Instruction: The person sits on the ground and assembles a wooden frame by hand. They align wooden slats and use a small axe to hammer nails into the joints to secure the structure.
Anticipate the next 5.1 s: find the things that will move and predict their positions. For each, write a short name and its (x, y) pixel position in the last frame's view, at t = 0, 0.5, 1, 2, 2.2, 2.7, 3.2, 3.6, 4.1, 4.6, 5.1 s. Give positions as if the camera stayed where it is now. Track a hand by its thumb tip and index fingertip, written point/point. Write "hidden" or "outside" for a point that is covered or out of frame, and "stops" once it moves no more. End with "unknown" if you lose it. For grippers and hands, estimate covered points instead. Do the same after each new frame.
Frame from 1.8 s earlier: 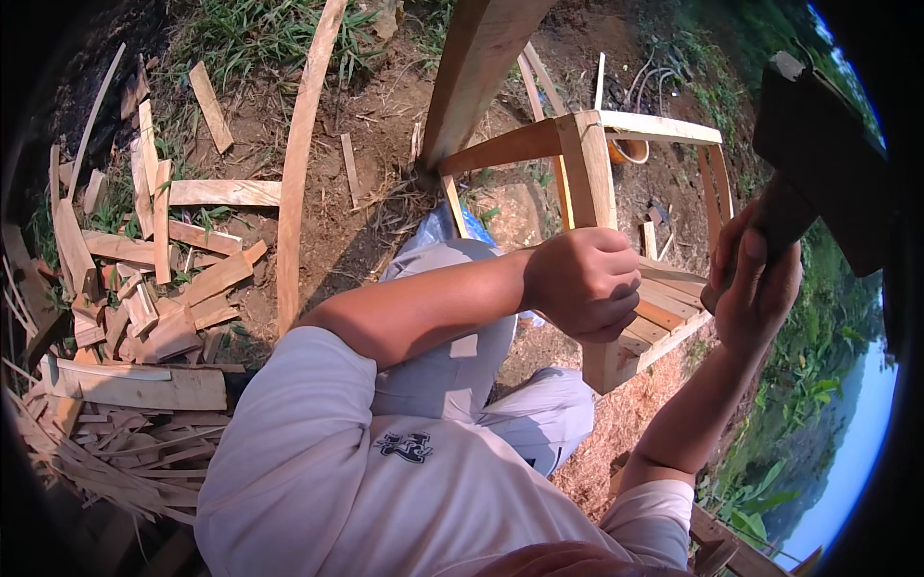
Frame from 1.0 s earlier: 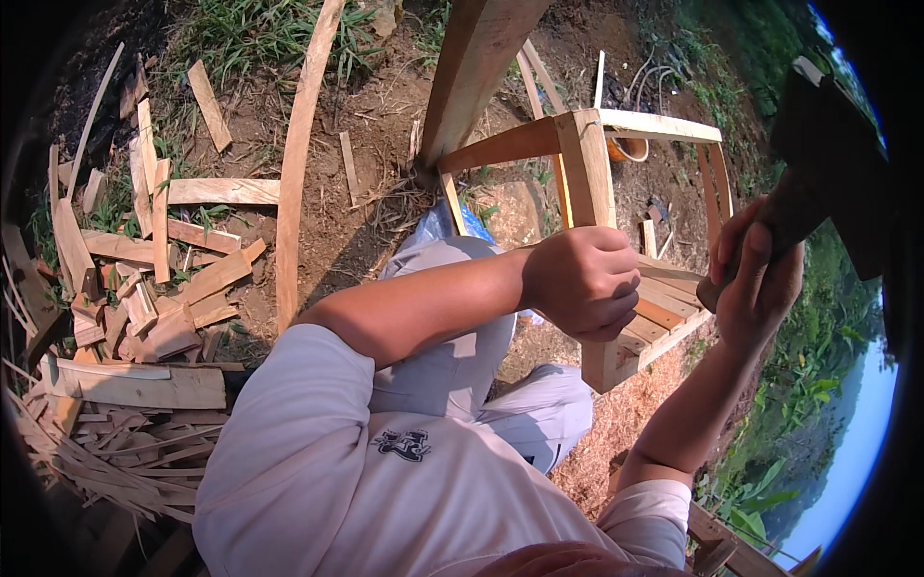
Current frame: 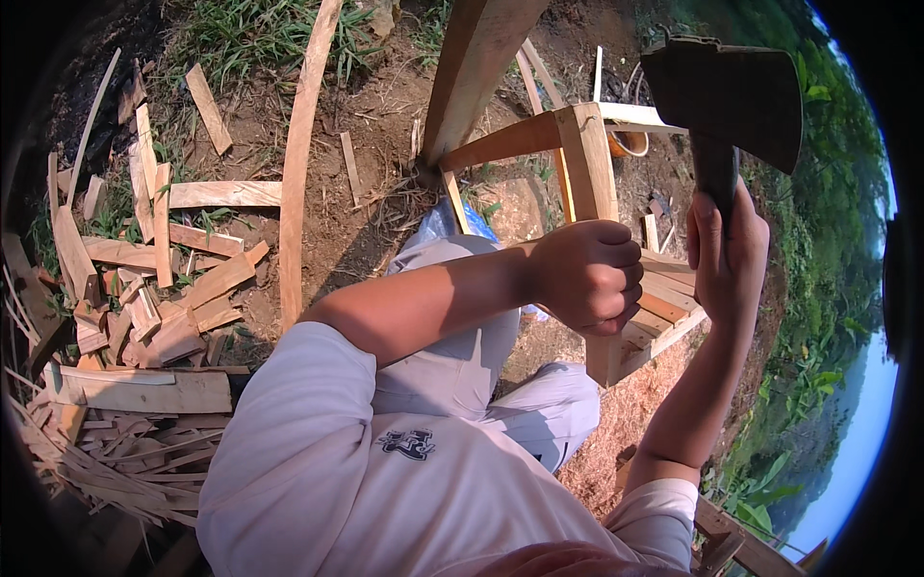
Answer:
small axe with dark handle: (713, 141) (799, 177) (775, 156) (659, 134) (790, 148) (719, 133) (646, 146) (711, 123) (648, 128) (653, 122) (621, 134)
right hand: (704, 196)/(704, 194) (750, 205)/(734, 199) (714, 190)/(710, 193) (671, 196)/(681, 187) (722, 191)/(727, 191) (694, 194)/(701, 189) (687, 208)/(701, 206) (703, 192)/(715, 188) (683, 186)/(695, 178) (673, 185)/(684, 178) (657, 187)/(670, 182)

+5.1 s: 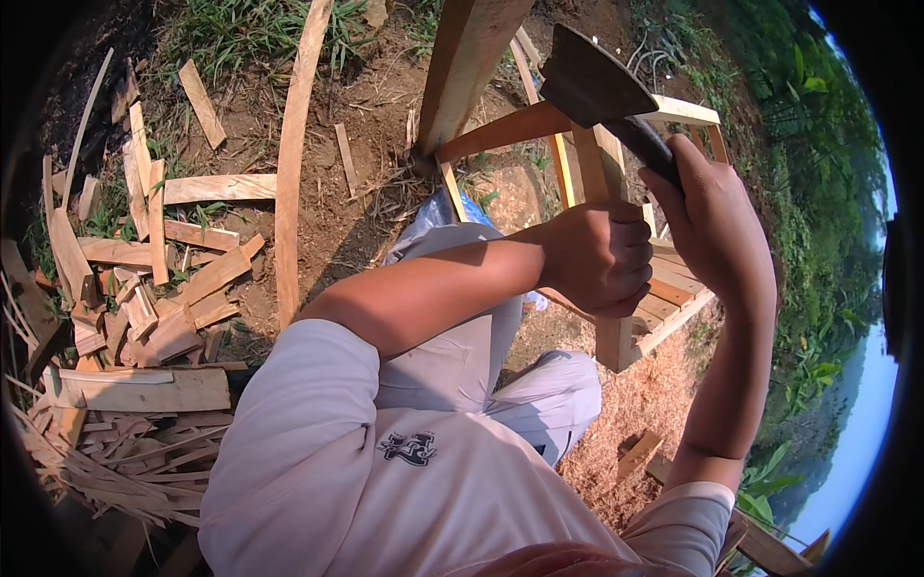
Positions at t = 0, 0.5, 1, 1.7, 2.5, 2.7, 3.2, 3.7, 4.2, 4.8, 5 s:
small axe with dark handle: (618, 115) (617, 124) (711, 389) (693, 323) (687, 328) (687, 327) (686, 331) (684, 332) (683, 341) (672, 388) (671, 396)
wooden frame with slatted panel: (608, 195) (608, 195) (636, 215) (632, 222) (624, 219) (623, 217) (618, 223) (617, 222) (618, 234) (635, 296) (634, 310)
left hand: (635, 278)/(617, 268) (639, 281)/(620, 271) (621, 259)/(609, 252) (533, 125)/(526, 45) (561, 100)/(548, 72) (580, 102)/(562, 72) (572, 98)/(566, 90) (571, 106)/(561, 85) (570, 133)/(566, 100) (625, 270)/(644, 241) (643, 288)/(653, 264)
right hand: (656, 167)/(669, 163) (655, 185)/(665, 171) (674, 394)/(675, 394) (644, 299)/(658, 313) (645, 304)/(656, 312) (645, 301)/(657, 312) (647, 307)/(658, 317) (647, 309)/(656, 318) (652, 323)/(660, 325) (651, 388)/(654, 379) (652, 394)/(655, 388)

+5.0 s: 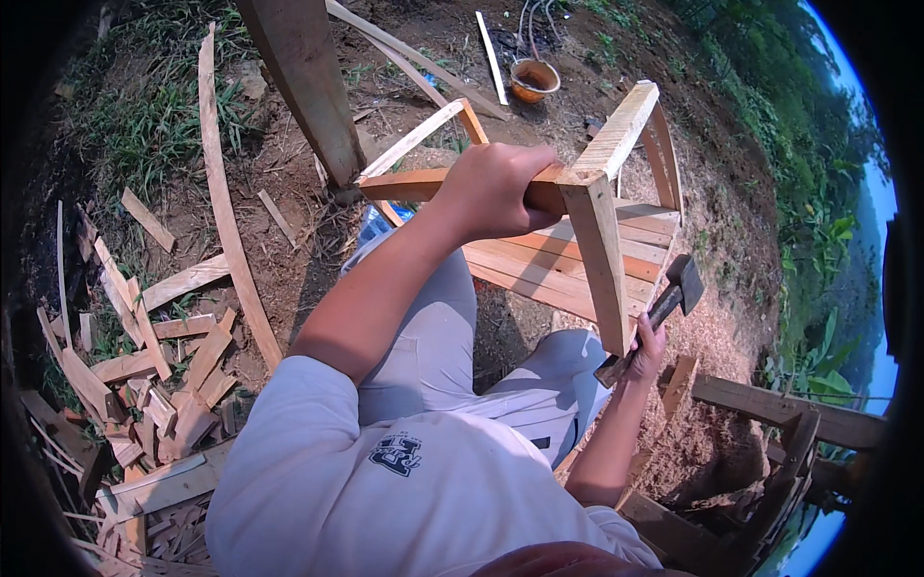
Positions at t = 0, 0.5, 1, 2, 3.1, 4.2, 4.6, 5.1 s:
wooden frame with slatted panel: (549, 231) (589, 233) (592, 270) (555, 273) (549, 295) (613, 326) (621, 343) (627, 350)
left hand: (548, 205)/(542, 176) (606, 217)/(596, 193) (628, 289)/(629, 269) (624, 356)/(633, 336) (497, 193)/(498, 187) (636, 362)/(642, 335) (644, 386)/(654, 366) (641, 406)/(651, 380)
right hand: (641, 312)/(645, 306) (660, 310)/(654, 312) (554, 438)/(555, 442) (667, 329)/(647, 329) (655, 347)/(625, 349) (556, 397)/(546, 400) (626, 416)/(634, 397) (630, 399)/(638, 387)

